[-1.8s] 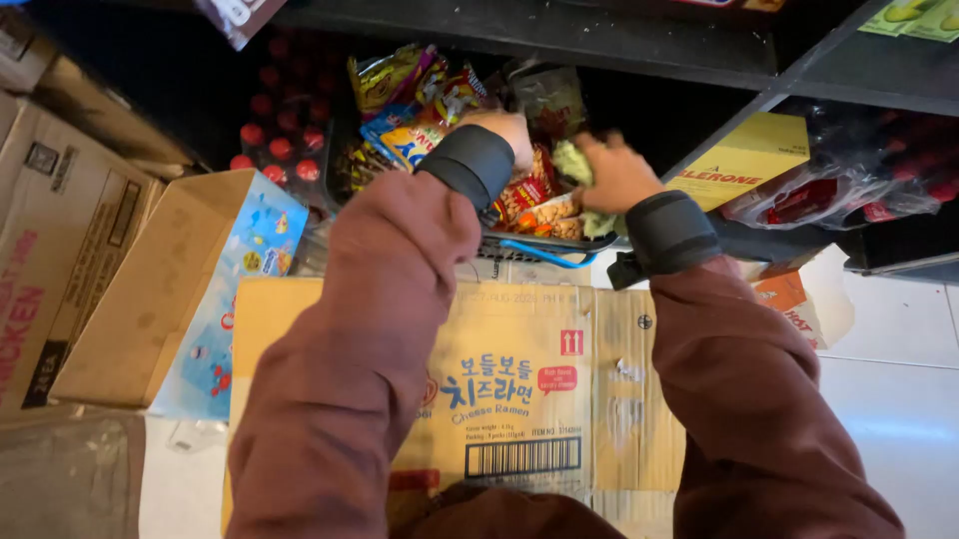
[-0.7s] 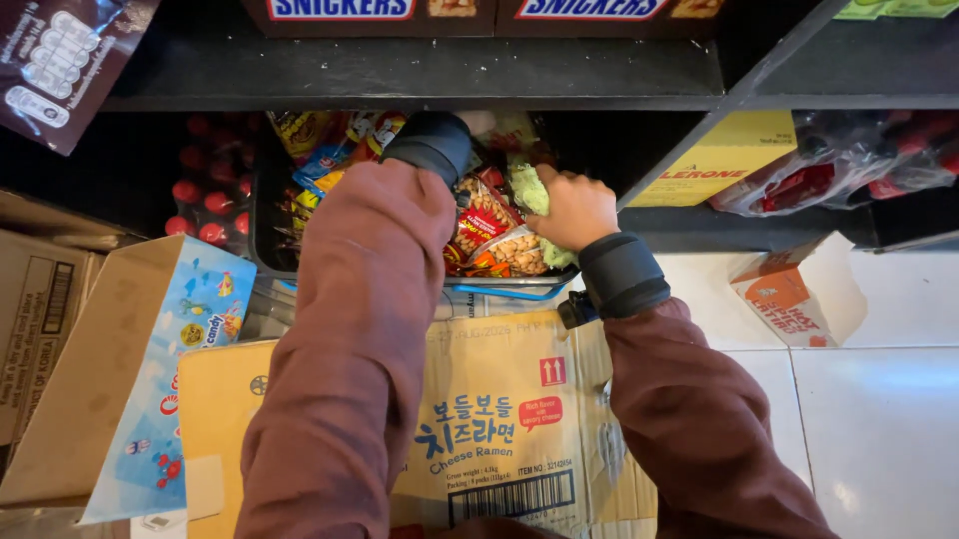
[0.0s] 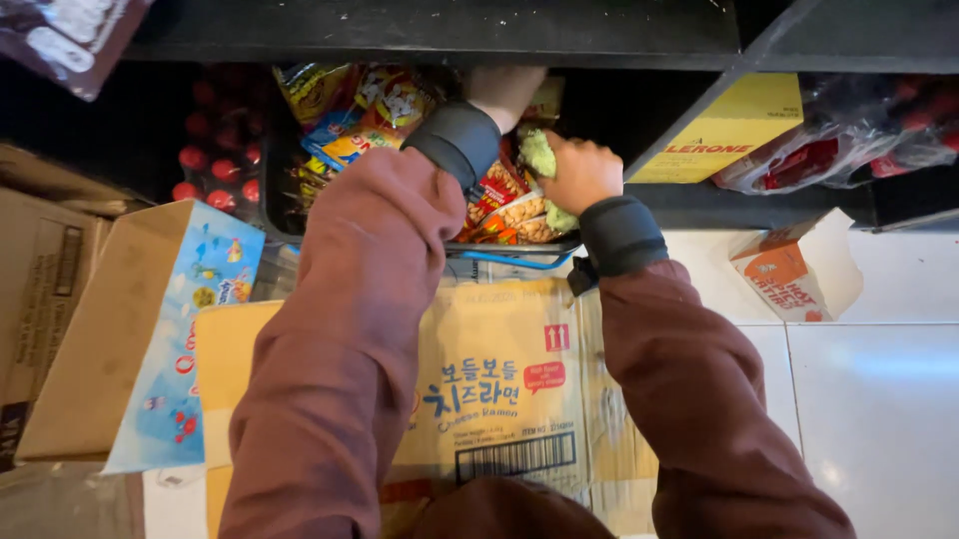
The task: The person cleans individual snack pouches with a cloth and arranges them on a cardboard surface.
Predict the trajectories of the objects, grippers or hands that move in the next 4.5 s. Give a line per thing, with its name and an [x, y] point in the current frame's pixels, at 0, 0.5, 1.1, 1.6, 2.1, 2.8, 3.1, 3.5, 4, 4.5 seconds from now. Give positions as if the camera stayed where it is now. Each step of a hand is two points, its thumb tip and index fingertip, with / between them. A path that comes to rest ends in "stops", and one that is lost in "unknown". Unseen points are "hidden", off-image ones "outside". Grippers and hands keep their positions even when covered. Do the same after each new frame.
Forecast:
green cleaning cloth: [544, 168] [566, 211] [378, 488] [360, 520] outside [504, 291] [540, 148] [540, 187] [541, 254] [542, 357]
bunch of Hot Spicy Latiao pouches: hidden [452, 167] [332, 444] [337, 440] [349, 450] [386, 451] stops
bunch of Hot Spicy Latiao pouches: hidden [533, 194] [373, 415] [382, 419] [402, 438] [432, 431] stops
left hand: [538, 66]/[543, 41] [424, 246]/[436, 230] outside/[310, 523] outside/[303, 526] outside/[317, 519] [400, 323]/[396, 289] [478, 174]/[463, 144] [487, 176]/[482, 170] [482, 177]/[473, 180] [316, 356]/[308, 299]
right hand: [542, 180]/[547, 131] [568, 216]/[559, 186] [394, 507]/[357, 469] [394, 537]/[337, 486] outside/[343, 503] [485, 304]/[480, 251] [480, 118]/[494, 65] [455, 90]/[457, 39] [484, 140]/[472, 84] [532, 348]/[520, 311]

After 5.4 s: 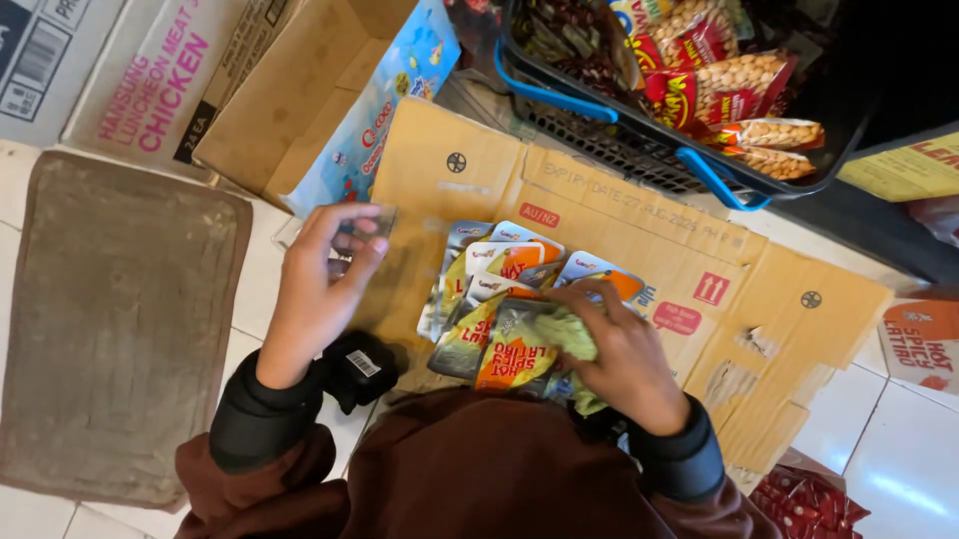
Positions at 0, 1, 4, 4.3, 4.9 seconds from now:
green cleaning cloth: [569, 341] outside hidden [903, 371] [825, 402]
left hand: [387, 249]/[381, 216] [467, 325]/[452, 303] [307, 268]/[317, 285] [276, 273]/[261, 272] [396, 296]/[392, 254]
right hand: [561, 356]/[547, 295] outside unknown

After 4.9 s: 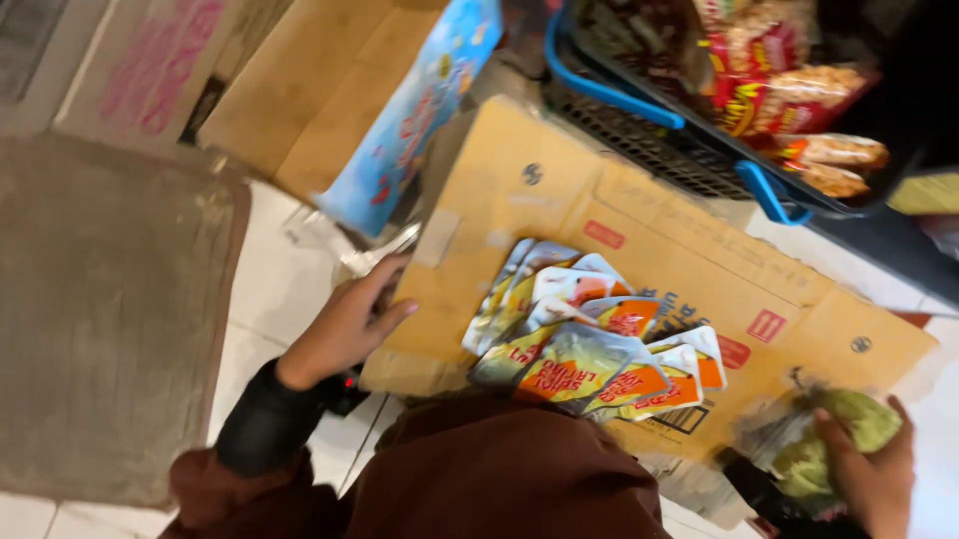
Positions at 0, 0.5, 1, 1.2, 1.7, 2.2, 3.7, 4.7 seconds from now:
green cleaning cloth: [839, 434] [850, 500] [817, 525] [818, 503] [800, 480] [657, 467] [621, 392] [647, 395]
flattened ramen carton cardboard: [629, 307] [622, 337] [571, 373] [584, 340] [631, 318] stops
single Hot Spicy Latiao pouch: [572, 367] [572, 367] [572, 367] [572, 367] [572, 367] [572, 367] [544, 363] [543, 329]
left hand: [416, 308]/[414, 261] [350, 343]/[357, 306] [312, 363]/[320, 331] [329, 332]/[322, 315] [369, 263]/[364, 209] [500, 358]/[514, 311] [520, 291]/[519, 260] [537, 339]/[523, 273]
right hand: [820, 421]/[893, 405] [809, 478]/[826, 452] [858, 514]/[889, 498] [787, 478]/[827, 468] [778, 464]/[863, 456] [643, 475]/[679, 443] [619, 409]/[618, 344] [633, 420]/[631, 343]

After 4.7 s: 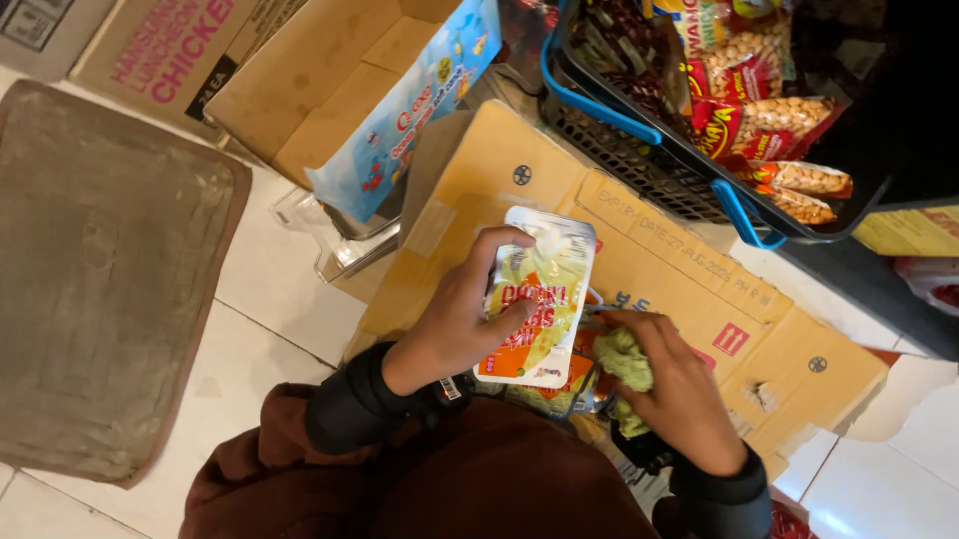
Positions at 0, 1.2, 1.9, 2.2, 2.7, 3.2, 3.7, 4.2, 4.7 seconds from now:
green cleaning cloth: [623, 365] [677, 358] [710, 364] [711, 365] [697, 356] [703, 354] [707, 361] [713, 362] [722, 348]
shallow grey cardboard display tray: hidden hidden [369, 247] [336, 238] [209, 289] [223, 300] [226, 276] stops
single Hot Spicy Latiao pouch: [535, 299] [620, 316] [656, 315] [657, 316] [646, 309] [646, 309] [651, 315] [657, 311] [667, 292]
left hand: [530, 303]/[523, 242] [488, 316]/[496, 291] [359, 240]/[336, 237] [295, 255]/[291, 271] [184, 361]/[161, 344] [247, 380]/[253, 378] [241, 331]/[204, 346] [346, 203]/[265, 138] [283, 194]/[240, 177]
right hand: [609, 388]/[613, 317] [658, 365]/[656, 320] [685, 355]/[702, 325] [684, 354]/[701, 325] [671, 346]/[687, 318] [681, 345]/[694, 313] [680, 350]/[699, 322] [689, 349]/[710, 321] [694, 342]/[711, 311]

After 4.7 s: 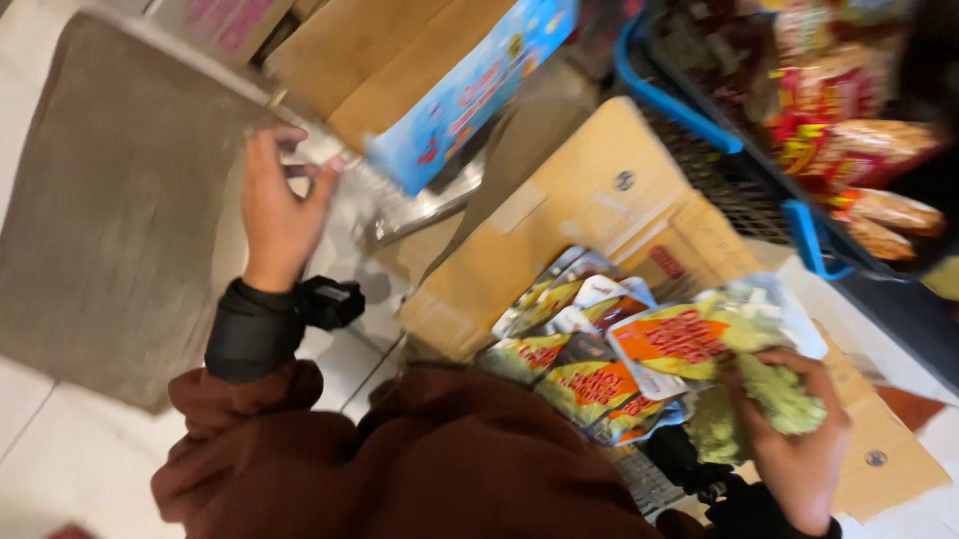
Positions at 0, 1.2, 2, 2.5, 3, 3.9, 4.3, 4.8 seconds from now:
green cleaning cloth: [761, 401] [760, 395] [745, 415] [794, 459] [766, 357] [659, 354] [762, 339] [687, 365]
shallow grey cardboard display tray: [247, 217] [223, 116] [569, 182] [629, 184] stops
single Hot Spicy Latiao pouch: [707, 332] [717, 325] [705, 340] [761, 369] [719, 350] [753, 298] [721, 344] [725, 323]
left hand: [345, 166]/[306, 142] [292, 268]/[287, 260] [531, 297]/[518, 267] [732, 413]/[772, 301] [712, 335]/[759, 325] [703, 254]/[746, 251] [720, 321]/[743, 317] [690, 290]/[715, 309]
right hand: [732, 389]/[756, 362] [734, 368]/[767, 360] [720, 387]/[757, 374] [759, 426]/[821, 410] [749, 374]/[808, 361] [659, 381]/[667, 338] [738, 334]/[802, 320] [680, 377]/[692, 343]

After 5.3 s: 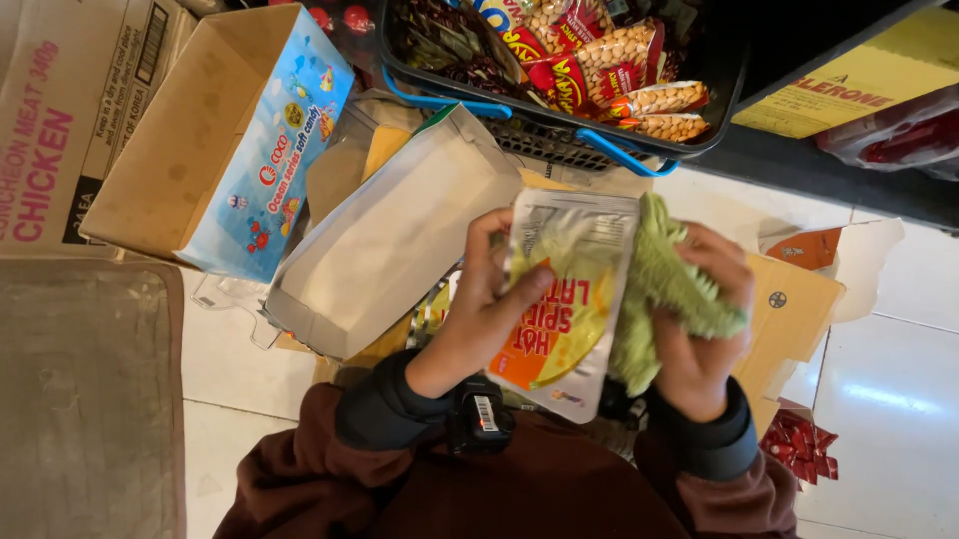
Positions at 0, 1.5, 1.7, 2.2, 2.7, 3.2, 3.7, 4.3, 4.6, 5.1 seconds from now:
green cleaning cloth: [665, 287] [529, 363] [586, 303] [530, 350] [603, 286] [678, 278] [671, 310] [596, 362] [793, 304] [788, 308]
single Hot Spicy Latiao pouch: [566, 302] [541, 275] [540, 283] [530, 270] [528, 323] [557, 261] [439, 300] [540, 309] [669, 226] [704, 293]
left hand: [545, 270]/[533, 222] [475, 241]/[552, 238] [487, 251]/[562, 240] [474, 244]/[552, 245] [543, 320]/[565, 289] [479, 287]/[478, 278] [385, 308]/[381, 294] [503, 346]/[521, 322] [561, 292]/[576, 236] [553, 334]/[550, 294]
right hand: [673, 298]/[687, 255] [552, 372]/[520, 350] [593, 351]/[576, 295] [556, 354]/[518, 337] [581, 299]/[593, 217] [660, 257]/[696, 219] [635, 317]/[652, 258] [568, 358]/[564, 317] [762, 287]/[801, 251] [769, 282]/[785, 258]

